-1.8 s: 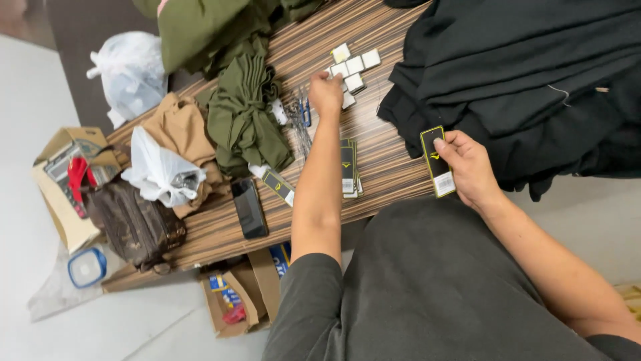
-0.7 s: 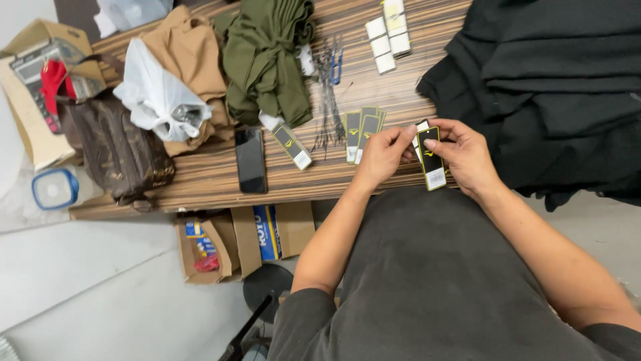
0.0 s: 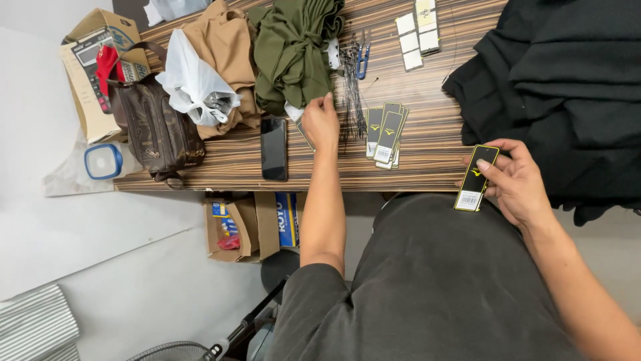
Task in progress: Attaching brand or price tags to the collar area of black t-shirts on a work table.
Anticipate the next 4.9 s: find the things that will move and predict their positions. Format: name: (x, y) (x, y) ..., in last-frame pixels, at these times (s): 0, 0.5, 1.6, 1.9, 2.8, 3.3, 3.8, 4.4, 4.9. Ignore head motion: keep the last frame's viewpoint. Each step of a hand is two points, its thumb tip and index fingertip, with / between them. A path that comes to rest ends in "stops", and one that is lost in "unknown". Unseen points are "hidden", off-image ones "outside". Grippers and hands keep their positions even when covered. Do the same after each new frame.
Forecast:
black and yellow hang tag: (476, 178) (478, 182) (476, 186) (500, 179) (513, 193) (498, 206) (486, 205) (483, 213) (479, 214)
thin black string fastener: hidden (334, 96) (414, 126) (474, 150) (493, 189) (428, 159) (439, 177) (481, 197) (483, 196)
left hand: (327, 95)/(327, 103) (326, 82)/(328, 92) (408, 125)/(411, 125) (454, 149)/(455, 146) (487, 190)/(489, 188) (421, 158)/(427, 158) (433, 178)/(433, 179) (471, 202)/(469, 200) (475, 198)/(473, 196)
right hand: (481, 163)/(491, 149) (483, 169)/(489, 152) (477, 181)/(475, 168) (502, 174)/(502, 167) (525, 186)/(519, 175) (509, 196)/(506, 187) (492, 193)/(492, 180) (485, 201)/(494, 187) (480, 200)/(489, 187)

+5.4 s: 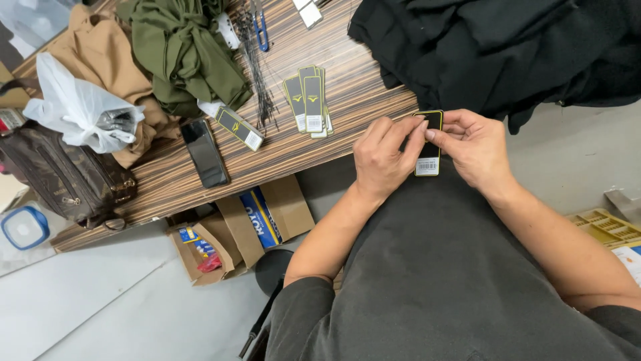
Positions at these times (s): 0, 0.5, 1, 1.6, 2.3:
black and yellow hang tag: (429, 144) (520, 107) (623, 29) outside outside
black t-shirt: (496, 52) (496, 52) (496, 52) (496, 52) outside
left hand: (422, 124)/(420, 120) (529, 77)/(526, 75) outside outside outside
right hand: (427, 133)/(431, 118) (498, 107)/(509, 84) (593, 35)/(605, 22) (606, 5)/outside outside

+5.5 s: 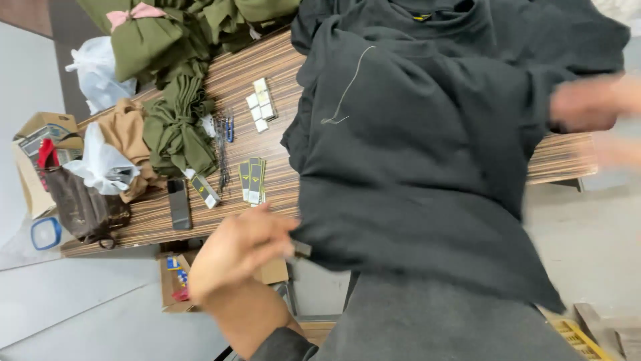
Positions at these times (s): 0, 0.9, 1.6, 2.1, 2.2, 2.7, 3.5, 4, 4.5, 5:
black and yellow hang tag: (299, 249) (324, 200) (345, 217) (420, 152) (422, 151) (426, 149) (424, 153) (431, 151) (435, 149) (437, 146)
black t-shirt: (421, 160) (437, 142) stops
left hand: (288, 245)/(293, 240) (323, 192)/(318, 192) (345, 209)/(340, 203) (418, 136)/(411, 136) (420, 135)/(413, 133) (401, 164)/(395, 143) (401, 116)/(397, 118) (408, 111)/(402, 107) (408, 119)/(409, 115) (419, 126)/(421, 126)

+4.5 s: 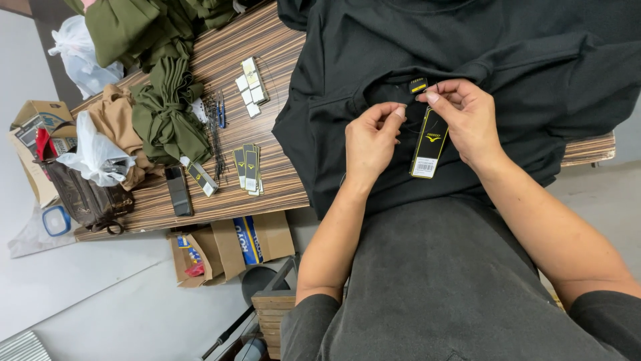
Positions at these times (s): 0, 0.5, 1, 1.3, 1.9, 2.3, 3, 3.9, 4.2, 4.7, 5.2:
black and yellow hang tag: (430, 142) (431, 140) (432, 141) (434, 141) (429, 147) (423, 155) (419, 148) (423, 146) (426, 147) stops
thin black string fastener: (417, 101) (422, 99) (428, 102) (424, 100) (415, 106) (417, 116) (420, 111) (421, 106) (422, 104) (423, 103) (433, 89)
left hand: (399, 112)/(402, 107) (412, 119)/(415, 117) (421, 117)/(416, 108) (407, 109)/(407, 105) (394, 117)/(392, 117) (409, 119)/(409, 118) (398, 111)/(399, 115) (399, 102)/(402, 111) (399, 104)/(403, 112) (404, 104)/(400, 120) (409, 93)/(397, 108)
right hand: (428, 92)/(429, 86) (424, 92)/(423, 85) (427, 91)/(426, 91) (432, 84)/(429, 84) (426, 85)/(424, 86) (418, 94)/(417, 97) (450, 80)/(442, 86) (421, 76)/(426, 89) (421, 77)/(425, 91) (421, 77)/(427, 97) (416, 86)/(427, 100)

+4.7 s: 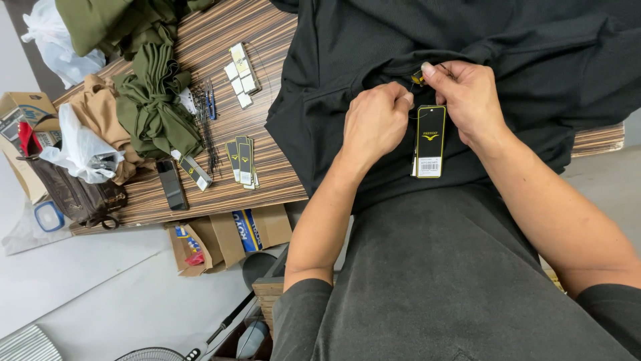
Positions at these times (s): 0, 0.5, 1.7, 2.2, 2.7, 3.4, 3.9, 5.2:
thin black string fastener: (426, 94) (436, 79) hidden hidden hidden (435, 79) stops
left hand: (404, 97)/(400, 113) (410, 84)/(397, 99) (413, 93)/(405, 90) (415, 85)/(409, 84) (431, 72)/(430, 70) (430, 69)/(434, 67) (435, 69)/(437, 65) (440, 80)/(441, 74)
right hand: (423, 65)/(429, 88) (417, 75)/(430, 91) (415, 81)/(422, 81) (415, 84)/(423, 84) (420, 83)/(422, 85) (445, 76)/(430, 91) stops

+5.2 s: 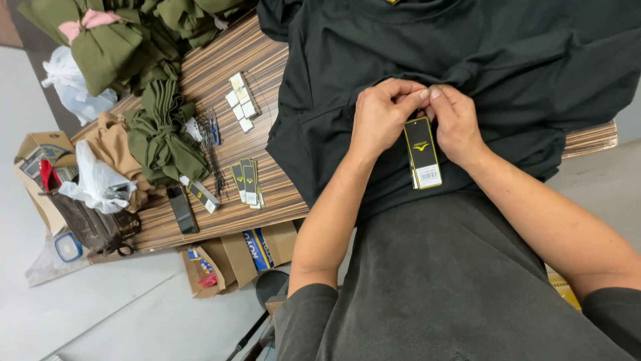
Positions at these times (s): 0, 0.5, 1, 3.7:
black t-shirt: (431, 134) (431, 134) (429, 136) outside
left hand: (426, 96)/(426, 90) (303, 165)/(296, 157) (325, 218)/(321, 211) outside/(620, 201)
right hand: (435, 88)/(423, 108) (564, 143)/(573, 134) (599, 158)/(588, 181) outside

